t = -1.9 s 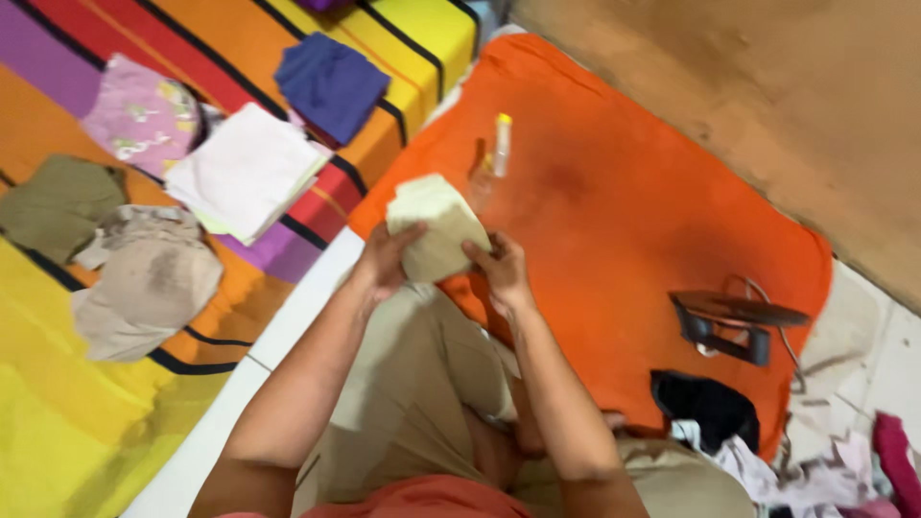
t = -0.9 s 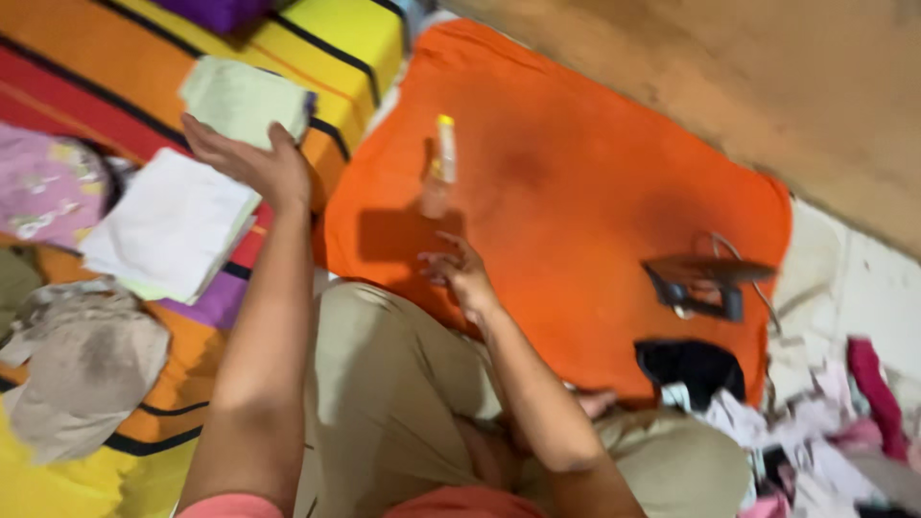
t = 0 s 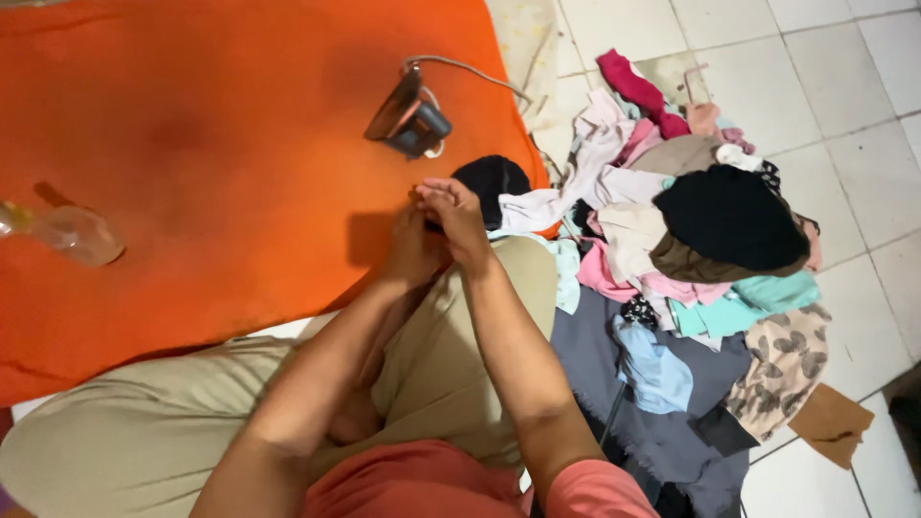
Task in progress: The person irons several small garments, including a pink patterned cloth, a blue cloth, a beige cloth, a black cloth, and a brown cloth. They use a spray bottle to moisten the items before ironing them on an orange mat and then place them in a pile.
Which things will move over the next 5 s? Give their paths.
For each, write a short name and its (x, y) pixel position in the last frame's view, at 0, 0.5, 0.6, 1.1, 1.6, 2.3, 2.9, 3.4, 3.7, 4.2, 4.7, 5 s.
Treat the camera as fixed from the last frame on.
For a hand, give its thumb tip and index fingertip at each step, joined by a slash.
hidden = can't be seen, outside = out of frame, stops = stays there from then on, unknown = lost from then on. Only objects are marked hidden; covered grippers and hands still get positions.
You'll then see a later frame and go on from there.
black underwear with yellow label: (730, 219) (744, 212) (742, 213) (530, 182) (199, 213) (122, 257) (165, 256) (184, 250) (171, 231) (220, 248) (162, 168) (191, 201)
left hand: (450, 244)/(437, 205) (578, 253)/(583, 228) (575, 254)/(580, 231) (477, 198)/(466, 168) (212, 187)/(215, 147) (158, 218)/(125, 164) (142, 209)/(145, 193) (161, 197)/(154, 183) (121, 203)/(117, 191) (135, 193)/(134, 165) (168, 229)/(175, 220) (211, 268)/(215, 260)
right hand: (433, 192)/(430, 183) (656, 221)/(661, 218) (663, 220)/(666, 221) (556, 151)/(555, 161) (304, 188)/(306, 152) (321, 172)/(312, 160) (338, 172)/(346, 153) (347, 173)/(362, 163) (354, 158)/(369, 143) (336, 154)/(342, 142) (322, 181)/(309, 172) (327, 223)/(315, 214)

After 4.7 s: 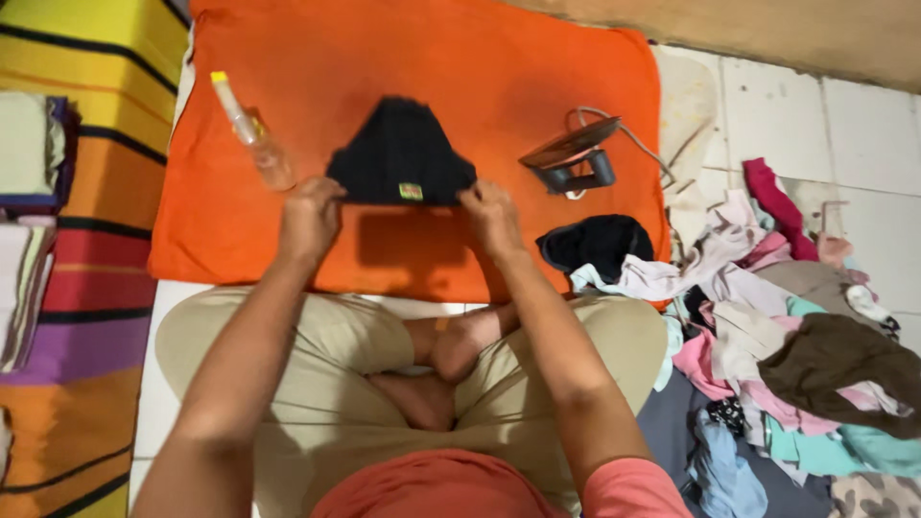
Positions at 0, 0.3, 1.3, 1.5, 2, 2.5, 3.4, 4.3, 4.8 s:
black underwear with yellow label: (401, 155) (388, 187) (394, 185) (399, 188) (391, 187) (410, 186) (388, 192) (393, 194) (396, 200)
clear spray bottle with yellow nozzle: (256, 138) (256, 138) (256, 138) (256, 138) (256, 138) (223, 119) (479, 265) (221, 165) (237, 168)
left hand: (330, 198)/(340, 193) (336, 241)/(340, 235) (363, 240)/(366, 224) (359, 238)/(359, 229) (354, 237)/(361, 231) (361, 234)/(359, 219) (341, 264)/(350, 246) (356, 247)/(354, 231) (339, 240)/(343, 235)
right hand: (466, 202)/(460, 191) (445, 237)/(438, 226) (452, 208)/(461, 208) (456, 211)/(466, 199) (430, 235)/(440, 229) (256, 158)/(266, 103) (467, 226)/(465, 204) (255, 186)/(262, 130) (586, 180)/(609, 178)

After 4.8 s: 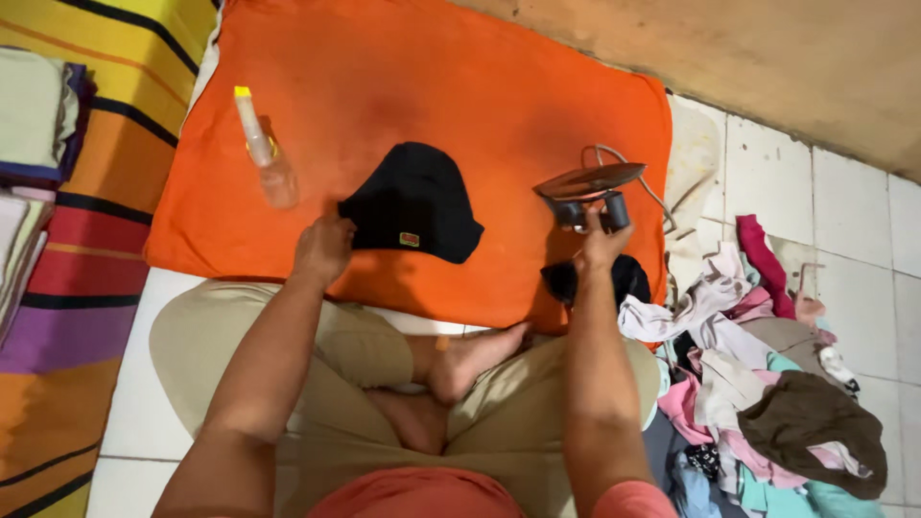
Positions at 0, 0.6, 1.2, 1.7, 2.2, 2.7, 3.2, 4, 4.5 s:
electric clothes iron: (589, 194) (421, 187) (432, 164) (511, 206) (551, 220) (551, 220) (551, 220) (481, 216) (414, 232)
left hand: (348, 238)/(352, 233) (359, 253)/(346, 230) (359, 254)/(347, 231) (370, 252)/(379, 217) (361, 245)/(381, 223) (351, 251)/(371, 238) (370, 204)/(361, 179) (360, 233)/(356, 247) (355, 235)/(348, 241)
right hand: (592, 208)/(614, 209) (394, 200)/(414, 179) (405, 168)/(429, 151) (484, 206)/(508, 191) (449, 262)/(440, 244) (469, 258)/(460, 253) (463, 205)/(466, 184) (460, 217)/(485, 208) (390, 235)/(417, 216)

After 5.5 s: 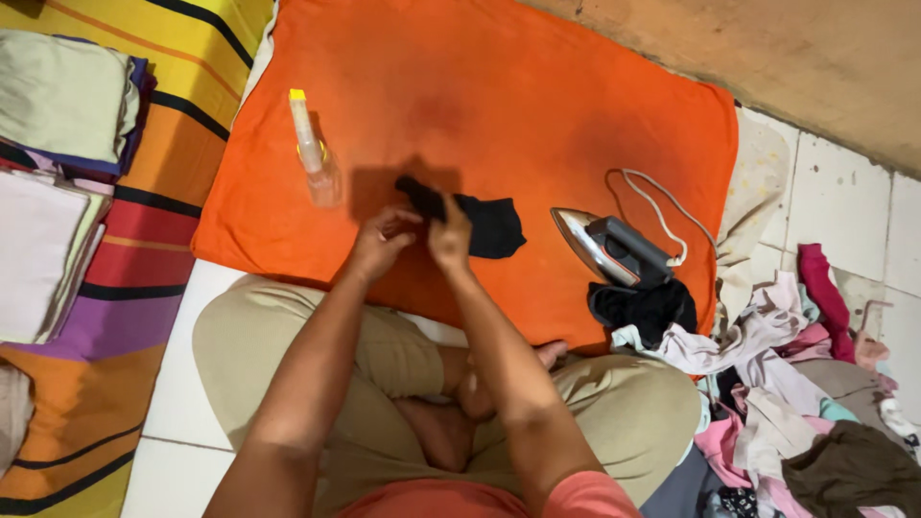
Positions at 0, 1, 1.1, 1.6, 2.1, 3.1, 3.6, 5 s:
black underwear with yellow label: (468, 222) (463, 221) (460, 220) (449, 225) (482, 215) (478, 214) (481, 208) (485, 223)
electric clothes iron: (612, 248) (580, 244) (538, 230) (458, 212) (570, 252) (474, 206) (616, 245) (616, 247)
left hand: (414, 236)/(412, 213) (399, 237)/(393, 236) (403, 237)/(390, 233) (398, 247)/(396, 235) (453, 225)/(450, 211) (406, 233)/(408, 227) (451, 234)/(457, 212) (491, 181)/(499, 174)
right hand: (433, 215)/(430, 180) (565, 230)/(595, 234) (520, 227)/(545, 223) (432, 204)/(457, 187) (543, 245)/(571, 237) (447, 200)/(474, 191) (569, 229)/(590, 213) (589, 224)/(615, 222)

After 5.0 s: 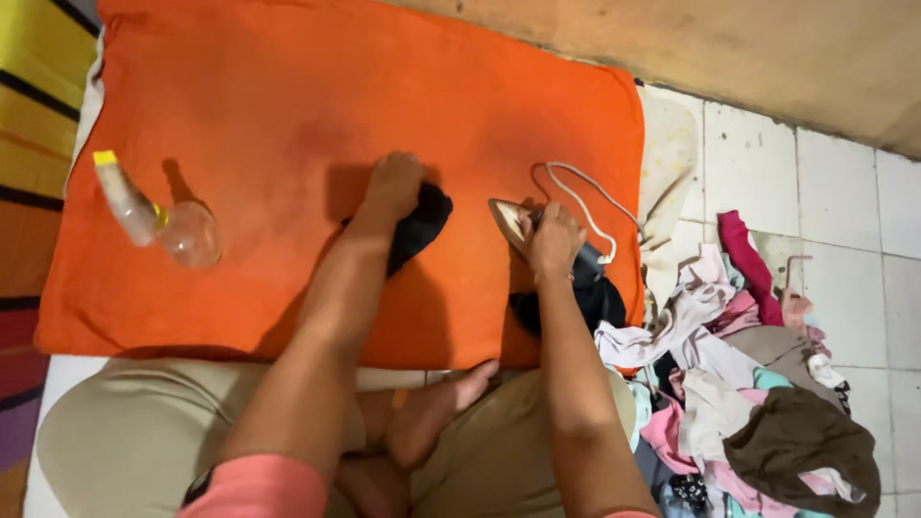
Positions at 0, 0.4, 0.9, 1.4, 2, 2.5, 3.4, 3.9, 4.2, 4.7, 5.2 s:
black underwear with yellow label: (413, 226) (391, 239) (380, 234) (401, 206) (361, 235) (362, 224) (437, 247) (31, 373) outside outside outside
electric clothes iron: (544, 239) (538, 240) (427, 254) (512, 263) (398, 228) (438, 235) (555, 196) (552, 203) stops
left hand: (412, 180)/(420, 172) (352, 240)/(368, 233) (365, 227)/(361, 227) (380, 224)/(385, 205) (354, 267)/(359, 266) (377, 234)/(371, 244) (424, 244)/(409, 213) (39, 354)/(15, 316) outside outside outside
right hand: (522, 211)/(548, 205) (502, 219)/(531, 214) (391, 264)/(409, 248) (478, 251)/(502, 236) (374, 227)/(392, 213) (409, 230)/(435, 213) (560, 206)/(564, 206) (177, 348)/(166, 297) outside (14, 475)/(4, 460) (44, 389)/(25, 380)

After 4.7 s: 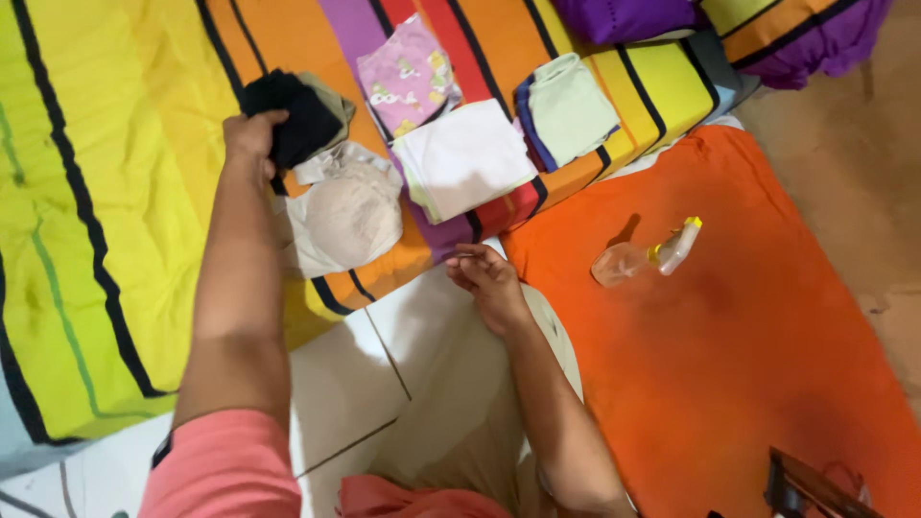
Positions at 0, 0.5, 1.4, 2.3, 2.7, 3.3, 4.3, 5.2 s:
black underwear with yellow label: (294, 118) (311, 93) hidden hidden hidden hidden hidden hidden
brown underwear: hidden hidden outside outside (703, 445) (761, 505) (853, 500) (853, 495)
left hand: (284, 105)/(277, 104) (417, 120)/(387, 81) outside (749, 495)/(762, 494) (606, 399)/(611, 391) (702, 431)/(710, 428) (749, 308)/(750, 313) (743, 274)/(756, 273)
right hand: (465, 262)/(460, 250) (528, 251)/(523, 238) outside outside (670, 451)/(673, 452) (812, 514)/(794, 511) outside outside

